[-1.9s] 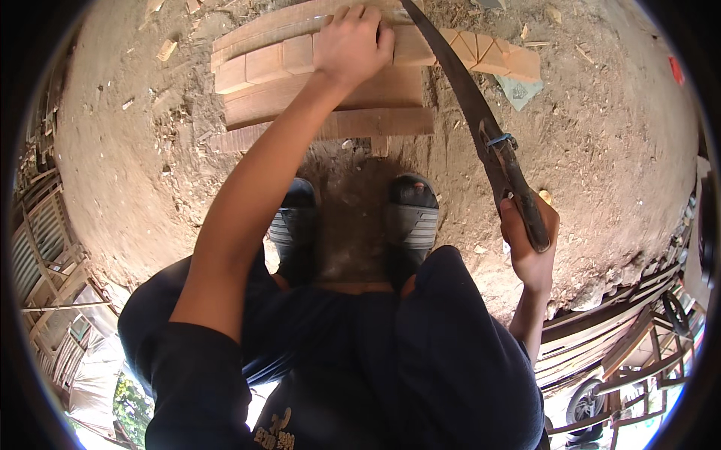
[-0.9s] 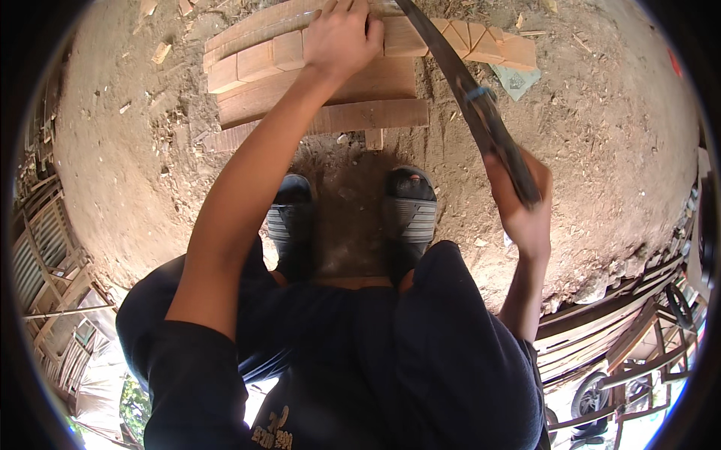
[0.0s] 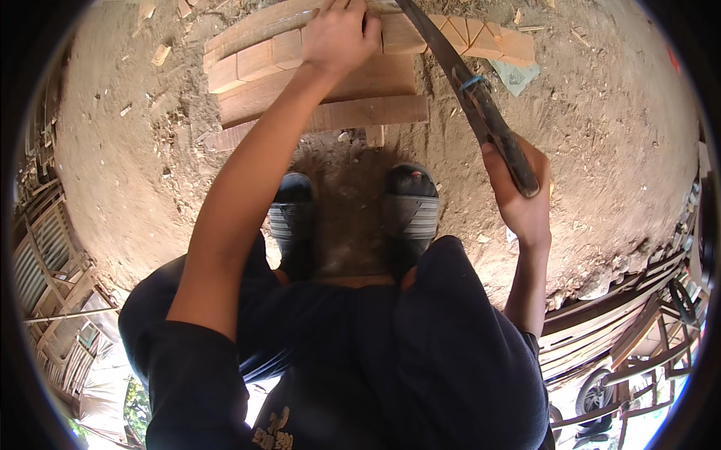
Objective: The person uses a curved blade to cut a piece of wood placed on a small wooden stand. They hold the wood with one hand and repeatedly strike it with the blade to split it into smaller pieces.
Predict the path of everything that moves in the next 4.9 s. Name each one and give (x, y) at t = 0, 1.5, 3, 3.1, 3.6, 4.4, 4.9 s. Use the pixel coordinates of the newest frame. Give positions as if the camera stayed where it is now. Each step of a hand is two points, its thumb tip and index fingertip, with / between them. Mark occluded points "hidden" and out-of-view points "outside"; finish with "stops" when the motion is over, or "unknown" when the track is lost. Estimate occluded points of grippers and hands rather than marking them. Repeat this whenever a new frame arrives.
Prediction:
hand saw with blue tie: (466, 81) (478, 104) (497, 138) (492, 125) (478, 116) (483, 122) (492, 144)
left hand: (370, 18)/(360, 8) (368, 16)/(358, 7) outside outside outside outside outside
right hand: (491, 153)/(487, 154) (509, 185)/(507, 189) (524, 227)/(521, 223) (518, 209)/(517, 211) (508, 196)/(506, 202) (507, 202)/(505, 205) (515, 230)/(512, 231)

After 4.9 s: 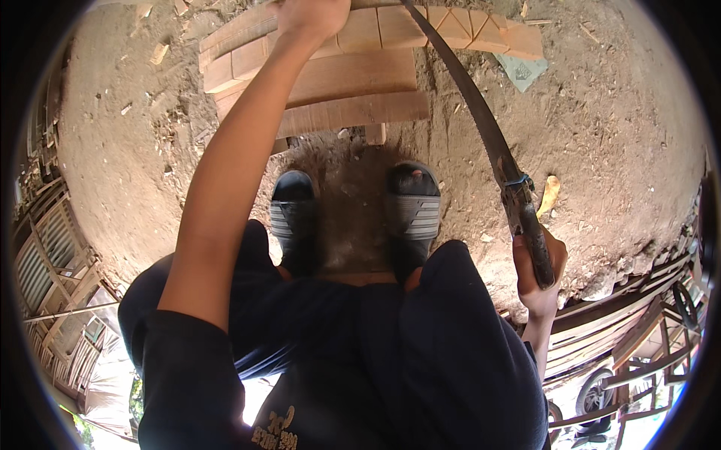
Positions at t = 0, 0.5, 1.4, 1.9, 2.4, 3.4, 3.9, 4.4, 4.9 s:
hand saw with blue tie: (497, 144) (498, 140) (485, 119) (501, 128) (500, 145) (496, 140) (497, 128) (498, 130) (502, 140)
left hand: outside outside outside outside outside (409, 50)/(367, 13) (394, 44)/(362, 12) (396, 49)/(364, 11) (404, 48)/(366, 9)
right hand: (519, 234)/(516, 236) (521, 227)/(520, 228) (502, 201)/(505, 211) (524, 210)/(523, 210) (521, 230)/(521, 236) (519, 236)/(521, 242) (529, 218)/(531, 225) (528, 223)/(528, 227) (529, 234)/(528, 235)

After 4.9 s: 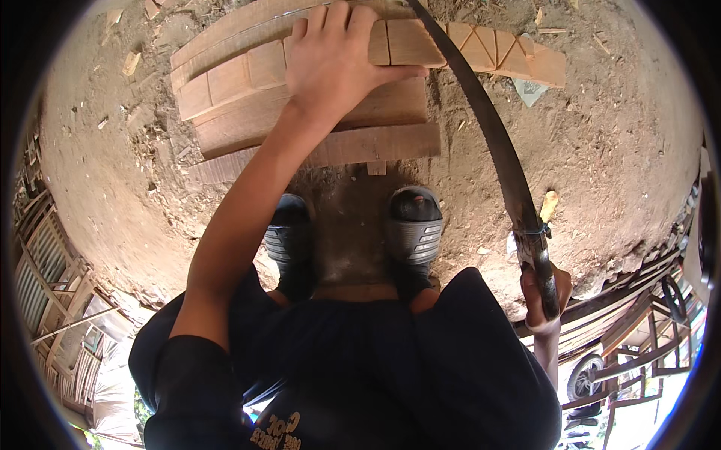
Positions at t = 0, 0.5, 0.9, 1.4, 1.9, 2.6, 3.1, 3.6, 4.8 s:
hand saw with blue tie: (510, 172) (500, 153) (500, 148) (503, 159) (513, 165) (506, 143) (503, 128) (497, 128) (506, 145)
left hand: (411, 67)/(368, 18) (403, 64)/(361, 20) (397, 61)/(363, 16) (397, 66)/(363, 20) (404, 63)/(368, 14) (401, 64)/(367, 18) (389, 66)/(391, 25) (373, 69)/(399, 39) (382, 67)/(414, 33)
right hand: (529, 271)/(527, 271) (518, 247)/(519, 251) (517, 236)/(521, 245) (525, 251)/(524, 250) (530, 257)/(528, 244) (524, 229)/(521, 220) (526, 216)/(521, 215) (514, 216)/(511, 215) (521, 226)/(520, 222)

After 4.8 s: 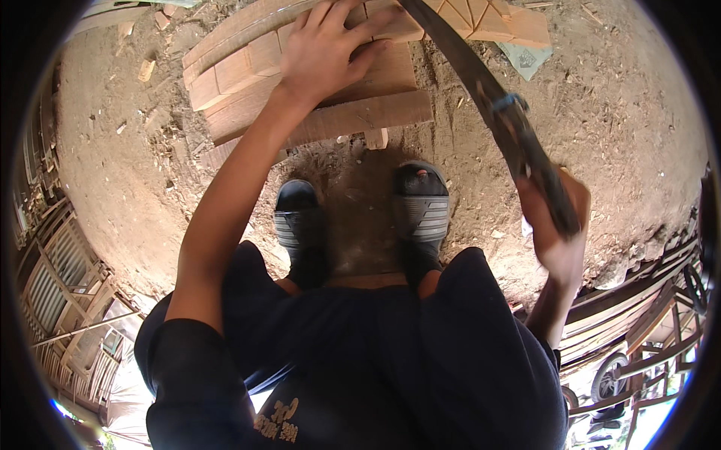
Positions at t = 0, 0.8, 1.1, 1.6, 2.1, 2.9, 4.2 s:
hand saw with blue tie: (496, 101) (491, 108) (498, 115) (507, 104) (487, 102) (614, 196) (481, 96)
wooden beam with zigzag saw cuts: (370, 25) (366, 26) (367, 21) (368, 18) (363, 17) (361, 43) (378, 36)
left hand: (373, 48)/(395, 13) (398, 45)/(354, 15) (395, 40)/(353, 3) (395, 35)/outside (398, 38)/(349, 2) (397, 69)/(354, 21) (361, 59)/(380, 15)
right hand: (523, 184)/(523, 183) (518, 196)/(517, 194) (526, 200)/(523, 193) (534, 192)/(532, 193) (518, 196)/(516, 197) (553, 272)/(542, 279) (467, 222)/(468, 221)

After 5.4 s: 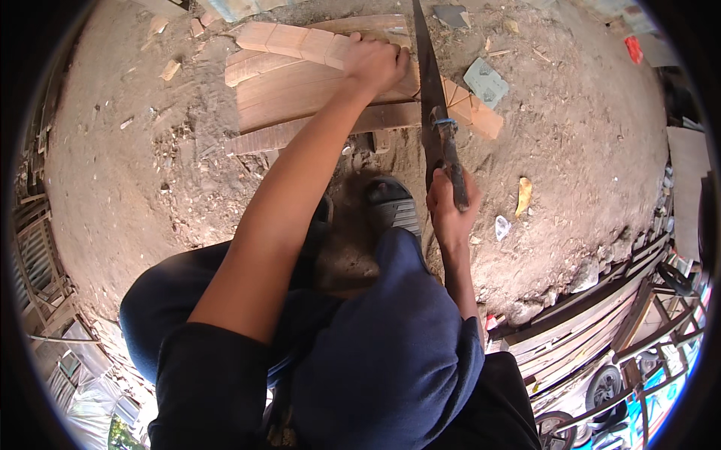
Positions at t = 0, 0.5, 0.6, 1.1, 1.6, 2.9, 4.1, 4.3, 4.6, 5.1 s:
hand saw with blue tie: (435, 101) (434, 115) (434, 122) (432, 121) (433, 116) (443, 136) (451, 172) (456, 177) (465, 197) (457, 174)
right hand: (437, 172)/(437, 183) (441, 192)/(438, 196) (441, 199)/(438, 202) (435, 198)/(433, 204) (439, 198)/(437, 203) (461, 217)/(461, 223) (459, 264)/(457, 266) (468, 269)/(465, 272) (479, 289)/(476, 295) (472, 268)/(467, 273)

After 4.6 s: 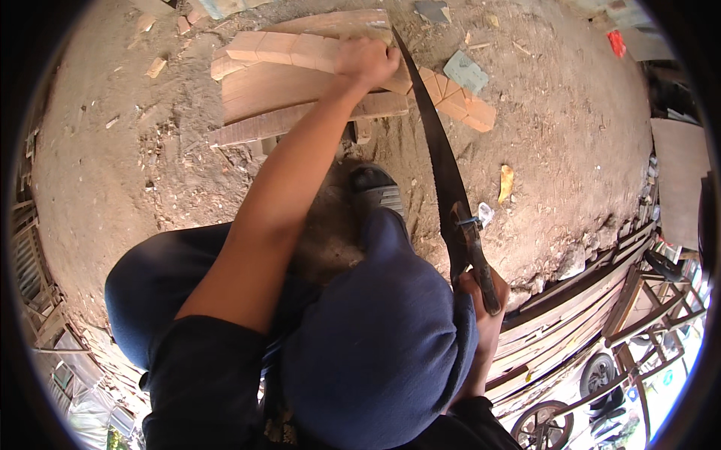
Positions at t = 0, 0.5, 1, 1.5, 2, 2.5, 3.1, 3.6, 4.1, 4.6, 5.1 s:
hand saw with blue tie: (446, 177) (438, 156) (434, 146) (432, 161) (429, 139) (425, 128) (427, 137) (432, 144) (431, 133) (426, 115) (426, 122)
right hand: (465, 267)/(462, 274) (456, 247)/(452, 253) (446, 231)/(443, 238) (444, 238)/(441, 244) (441, 213)/(439, 217) (435, 198)/(434, 204) (439, 209)/(436, 214) (441, 216)/(439, 218) (441, 204)/(439, 209) (438, 183)/(435, 192) (438, 187)/(437, 194)

